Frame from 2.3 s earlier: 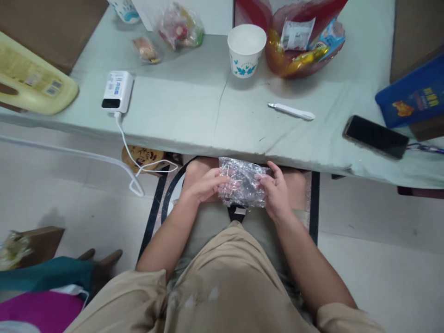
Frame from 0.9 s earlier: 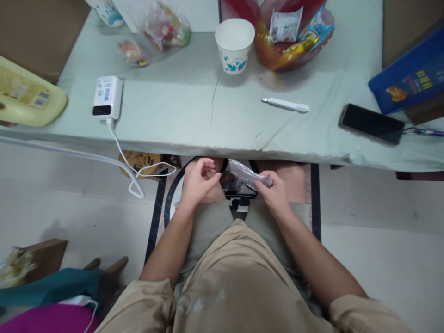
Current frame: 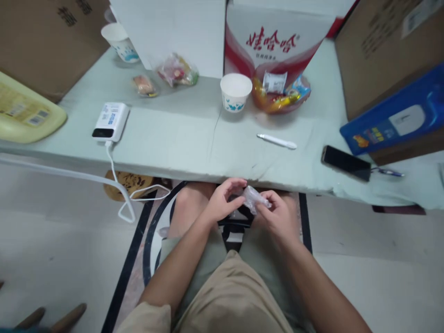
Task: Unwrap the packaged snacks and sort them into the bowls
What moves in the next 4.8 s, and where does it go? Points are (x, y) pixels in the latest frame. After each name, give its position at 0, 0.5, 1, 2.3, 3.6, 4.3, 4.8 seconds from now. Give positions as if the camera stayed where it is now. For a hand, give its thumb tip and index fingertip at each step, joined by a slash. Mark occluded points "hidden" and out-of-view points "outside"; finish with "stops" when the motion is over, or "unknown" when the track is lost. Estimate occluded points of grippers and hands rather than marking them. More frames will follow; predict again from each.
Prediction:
clear plastic wrap: (255, 199) (233, 75) (229, 89) (236, 86) stops
clear plastic wrap: (175, 70) (175, 70) (175, 70) (235, 132) (238, 140) (234, 139) (230, 136)
red and yellow snack packets: (176, 73) (176, 73) (176, 73) (236, 134) (237, 139) (234, 137) (229, 132)
left hand: (244, 195)/(244, 184) (224, 160)/(225, 154) (223, 162)/(224, 156) (222, 130)/(228, 124) (236, 153)/(241, 146) (232, 150)/(235, 140) (231, 144)/(232, 136)
right hand: (254, 202)/(261, 203) (237, 79)/(237, 82) (221, 77)/(225, 80) (247, 150)/(248, 142) (242, 151)/(246, 127) (242, 153)/(236, 143) (244, 151)/(237, 139)

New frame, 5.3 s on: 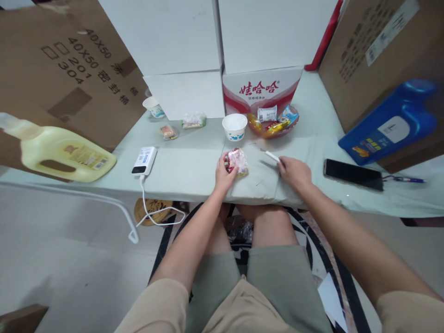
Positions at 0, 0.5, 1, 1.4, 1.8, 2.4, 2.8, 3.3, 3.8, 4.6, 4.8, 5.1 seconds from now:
clear plastic wrap: (238, 163) (235, 161) (244, 164) (244, 164) (235, 167) (230, 167) (234, 176) (242, 172) (248, 170) (241, 172) stops
red and yellow snack packets: (237, 162) (234, 162) (242, 165) (241, 167) (240, 166) (236, 165) (238, 165) (249, 158) (266, 110) (267, 117) stops
white utility knife: (277, 160) (248, 176) hidden hidden hidden (279, 160) stops
left hand: (235, 167)/(228, 152) (235, 165)/(227, 152) (240, 166)/(235, 153) (229, 160)/(230, 151) (210, 156)/(204, 153) (211, 151)/(211, 155) (209, 157)/(211, 160) (210, 160)/(210, 159) (210, 158)/(211, 157) (230, 200)/(232, 189) (217, 195)/(224, 192) (212, 188)/(215, 183)
right hand: (276, 163)/(274, 165) (246, 181)/(247, 189) (267, 166)/(266, 152) (262, 152)/(261, 147) (261, 166)/(254, 156) (243, 164)/(240, 168) (246, 171)/(239, 160) (247, 163)/(241, 151) (264, 120)/(265, 101) (252, 184)/(249, 169) (265, 181)/(260, 168) (267, 197)/(263, 194)

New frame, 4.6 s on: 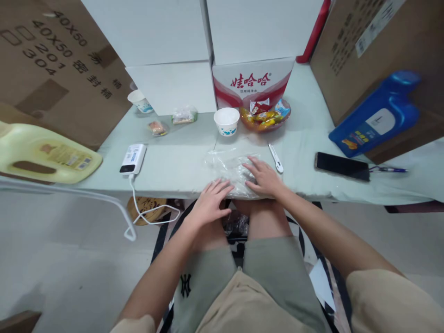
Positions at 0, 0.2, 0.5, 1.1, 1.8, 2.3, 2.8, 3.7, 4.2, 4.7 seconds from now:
left hand: (224, 198)/(226, 186) (211, 193)/(218, 190) (205, 187)/(208, 181) (201, 168)/(201, 175) (203, 162)/(202, 158) (201, 170)/(202, 160) (199, 166)/(201, 157) (210, 144)/(213, 125) (224, 155)/(222, 151) (224, 162)/(220, 157)
right hand: (246, 181)/(243, 166) (258, 177)/(253, 165) (261, 194)/(257, 191) (269, 163)/(274, 158) (269, 160)/(269, 157) (260, 172)/(258, 157) (261, 181)/(253, 173) (228, 165)/(230, 157) (235, 162)/(243, 160) (237, 167)/(240, 163)

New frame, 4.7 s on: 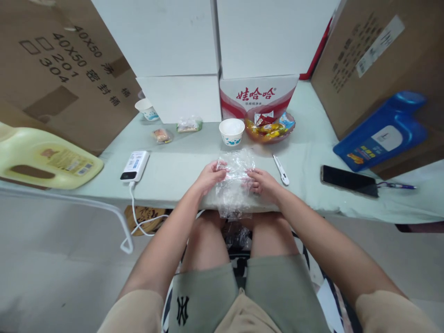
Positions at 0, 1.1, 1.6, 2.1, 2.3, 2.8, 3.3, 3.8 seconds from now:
clear plastic wrap: (234, 183) (241, 191) (234, 186) (241, 179) (243, 178) (245, 190) (253, 169) (250, 175)
left hand: (230, 172)/(226, 166) (224, 172)/(225, 176) (227, 177)/(221, 158) (233, 179)/(231, 177) (233, 178)/(233, 174) (227, 175)/(226, 179) (229, 168)/(227, 167) (245, 167)/(247, 168)
right hand: (243, 177)/(246, 173) (256, 182)/(257, 179) (248, 189)/(247, 178) (245, 180)/(253, 181) (247, 181)/(255, 181) (263, 178)/(262, 182) (261, 175)/(267, 175) (260, 173)/(259, 172)

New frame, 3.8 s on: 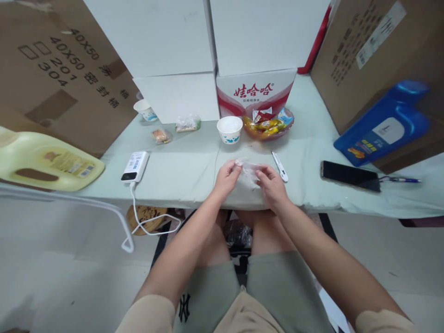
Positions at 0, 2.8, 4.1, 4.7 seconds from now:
clear plastic wrap: (248, 173) (232, 132) stops
green-edged snack packet: (188, 125) (190, 125) (219, 162) (234, 175)
clear plastic wrap: (188, 122) (189, 122) (218, 159) (234, 173)
left hand: (242, 165)/(244, 166) (192, 124)/(179, 122) (219, 164)/(219, 167) (227, 167)/(233, 163)
right hand: (257, 170)/(256, 169) (259, 183)/(257, 186) (259, 182)/(256, 184) (259, 184)/(251, 167)

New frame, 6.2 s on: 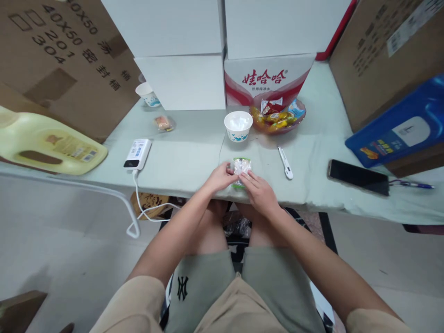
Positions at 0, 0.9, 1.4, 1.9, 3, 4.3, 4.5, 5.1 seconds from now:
white utility knife: (285, 163) (282, 162) (249, 167) (247, 169) (289, 175) (290, 173) (290, 173) hidden
green-edged snack packet: (241, 171) (238, 158) (239, 158) (235, 158) (248, 169) (244, 170) (249, 168) (246, 174)
clear plastic wrap: (241, 169) (240, 159) (239, 159) (235, 159) (248, 170) (246, 168) (247, 165) (254, 182)
left hand: (240, 176)/(236, 165) (242, 163)/(237, 158) (242, 165)/(238, 158) (239, 157)/(236, 157) (246, 162)/(243, 171) (235, 157)/(231, 159) (230, 156)/(226, 157) (232, 150)/(227, 155)
right hand: (249, 188)/(237, 177) (289, 169)/(288, 165) (253, 178)/(249, 165) (257, 187)/(252, 174) (292, 186)/(290, 174) (256, 174)/(246, 160) (259, 173)/(253, 174) (252, 174)/(243, 165)

